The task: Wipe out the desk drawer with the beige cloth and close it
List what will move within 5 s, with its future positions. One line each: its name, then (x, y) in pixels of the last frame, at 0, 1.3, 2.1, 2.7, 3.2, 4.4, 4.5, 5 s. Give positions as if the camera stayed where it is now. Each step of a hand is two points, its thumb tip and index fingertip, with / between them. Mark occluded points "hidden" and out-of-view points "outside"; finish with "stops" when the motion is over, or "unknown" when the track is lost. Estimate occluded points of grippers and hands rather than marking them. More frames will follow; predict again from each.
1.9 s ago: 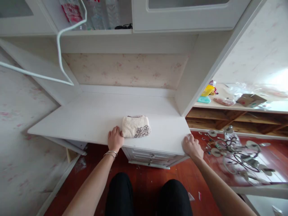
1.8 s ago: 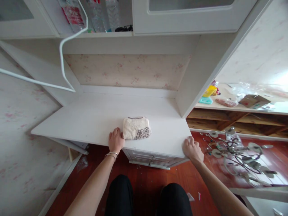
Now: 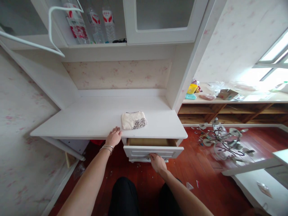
beige patterned cloth: (134, 121) (134, 121) (134, 125) (142, 152) (146, 152) (156, 180) (146, 177) (144, 152)
wooden drawer with white front: (153, 148) (158, 177) stops
left hand: (121, 132)/(120, 128) (131, 129)/(134, 121) (134, 138)/(140, 126) (137, 166)/(145, 153) (148, 167)/(151, 152) (159, 194)/(165, 190) (147, 189)/(154, 182) (145, 162)/(150, 154)
right hand: (152, 155)/(149, 157) outside outside outside outside outside outside outside

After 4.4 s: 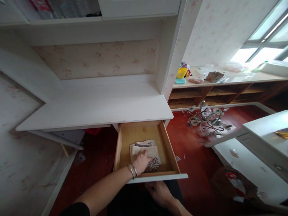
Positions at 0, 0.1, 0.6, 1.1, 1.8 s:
beige patterned cloth: (145, 155) (137, 154) (134, 134) (150, 133) (145, 155)
left hand: (147, 164)/(152, 161) (137, 162)/(143, 157) (136, 143)/(140, 135) (153, 142)/(158, 136) (143, 163)/(150, 161)

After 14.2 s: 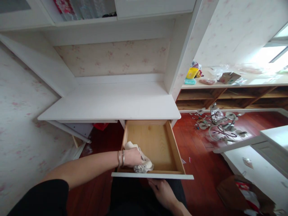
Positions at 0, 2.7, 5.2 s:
beige patterned cloth: (141, 161) (166, 138) (127, 162)
left hand: (140, 159)/(136, 157) (172, 144)/(169, 143) (120, 168)/(129, 164)
right hand: (150, 182)/(146, 180) (151, 182)/(150, 189) (149, 182)/(145, 180)

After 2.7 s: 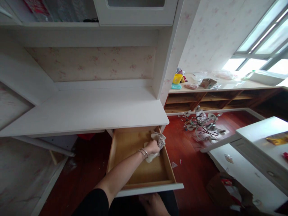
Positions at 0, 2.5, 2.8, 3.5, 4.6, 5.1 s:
beige patterned cloth: (156, 146) (114, 179) (154, 177) (176, 162) (168, 164) (144, 186)
left hand: (162, 151)/(159, 150) (105, 189)/(116, 182) (150, 184)/(154, 183) (171, 174)/(180, 170) (169, 179)/(177, 172) (131, 193)/(136, 191)
right hand: (141, 198)/(141, 207) (138, 200)/(135, 197) (139, 200)/(135, 199) (140, 201)/(135, 199) (140, 199)/(138, 203) (139, 200)/(137, 204)

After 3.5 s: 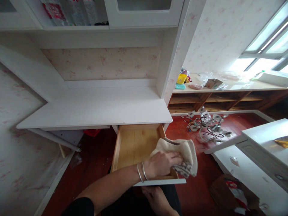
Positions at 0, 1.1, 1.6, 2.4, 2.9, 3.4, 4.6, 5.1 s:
beige patterned cloth: (179, 156) (171, 159) (148, 177) (122, 141) (120, 144) (129, 173) (167, 130) (181, 177)
left hand: (174, 166)/(182, 163) (172, 173)/(179, 166) (136, 183)/(140, 181) (116, 143)/(122, 144) (115, 149)/(122, 151) (126, 179)/(134, 176) (166, 131)/(172, 130) (187, 194)/(195, 190)

